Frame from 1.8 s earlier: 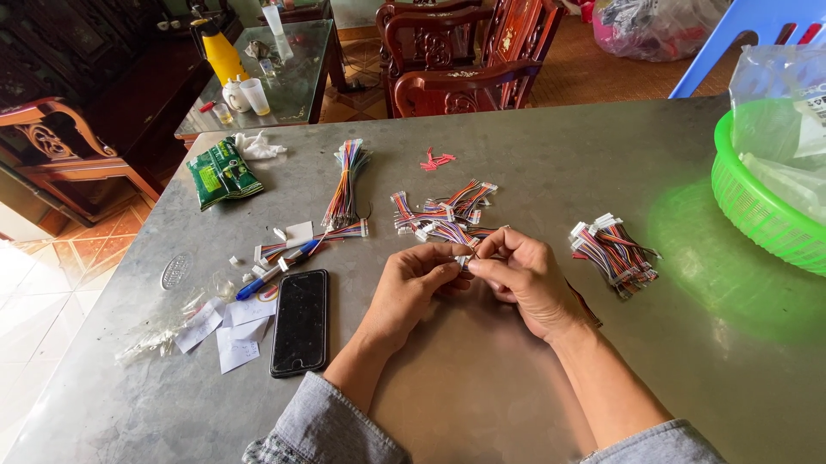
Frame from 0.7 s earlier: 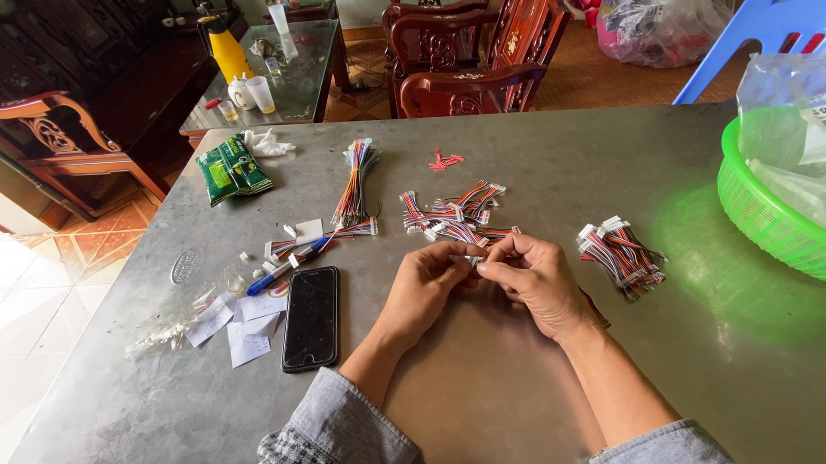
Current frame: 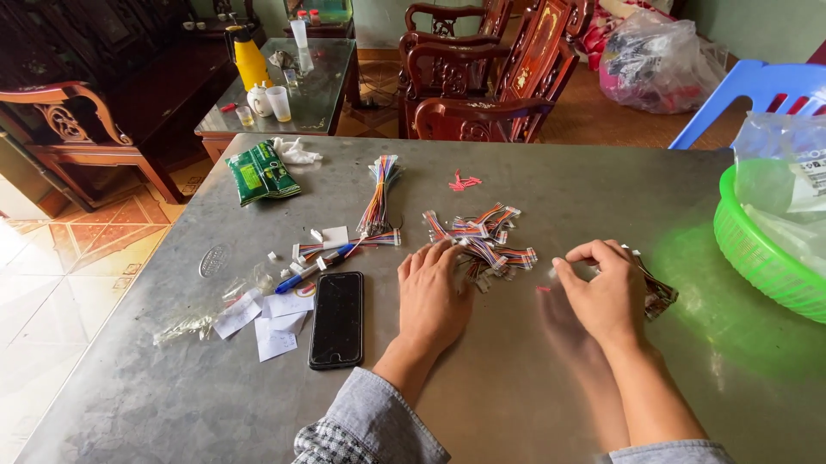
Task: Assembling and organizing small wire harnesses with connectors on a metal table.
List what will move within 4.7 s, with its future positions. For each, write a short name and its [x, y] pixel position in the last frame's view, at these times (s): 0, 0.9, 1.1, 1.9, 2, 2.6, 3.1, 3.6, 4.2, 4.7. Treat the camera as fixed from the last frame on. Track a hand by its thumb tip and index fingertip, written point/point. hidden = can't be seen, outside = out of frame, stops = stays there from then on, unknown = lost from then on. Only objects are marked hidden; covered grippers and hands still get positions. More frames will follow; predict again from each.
multicolored wire harness with white connectors: hidden [520, 253] [491, 249] [509, 264] [508, 263] [503, 268] [510, 274] [516, 279] [508, 272] [532, 268]
left hand: [469, 286]/[463, 249] [458, 280]/[465, 257] [465, 278]/[473, 261] [494, 282]/[499, 274] [494, 282]/[496, 276] [498, 295]/[496, 293] [502, 298]/[502, 306] [505, 306]/[505, 311] [502, 293]/[503, 297] [494, 302]/[499, 280]
right hand: [561, 266]/[571, 262] [533, 272]/[547, 274] [504, 267]/[518, 267] [493, 271]/[499, 273] [493, 272]/[501, 275] [498, 274]/[504, 276] [504, 267]/[508, 273] [516, 262]/[520, 264] [508, 262]/[508, 265] [522, 257]/[521, 251]

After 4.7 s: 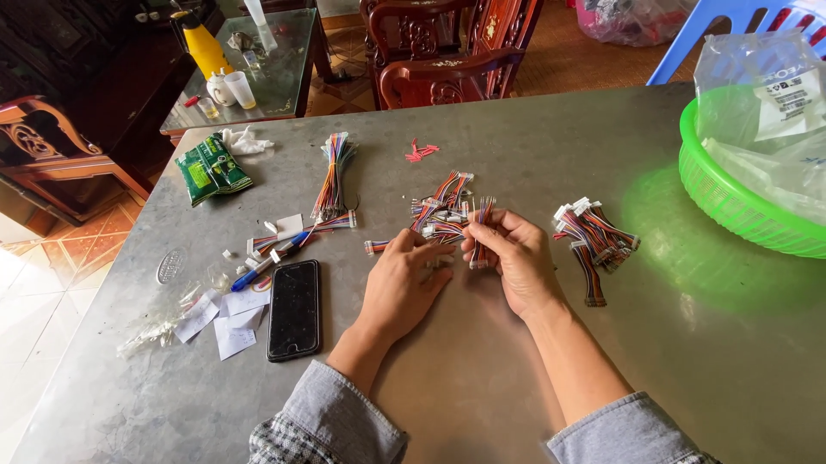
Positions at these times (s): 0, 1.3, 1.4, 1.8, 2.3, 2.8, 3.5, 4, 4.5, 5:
multicolored wire harness with white connectors: [481, 235] [451, 238] [452, 238] [450, 242] [449, 235] [459, 235] stops
left hand: [448, 273]/[452, 250] [433, 239]/[438, 229] [434, 239]/[439, 231] [436, 240]/[441, 237] [437, 239]/[443, 237] [444, 253]/[447, 234] [442, 255]/[448, 234] [446, 245]/[449, 238] [446, 257]/[449, 236] [445, 257]/[450, 235]
right hand: [469, 224]/[470, 218] [442, 253]/[448, 249] [444, 253]/[449, 250] [446, 258]/[449, 254] [449, 249]/[451, 249] [452, 251]/[460, 248] [454, 254]/[460, 250] [451, 261]/[450, 253] [450, 253]/[460, 251] [454, 257]/[463, 254]

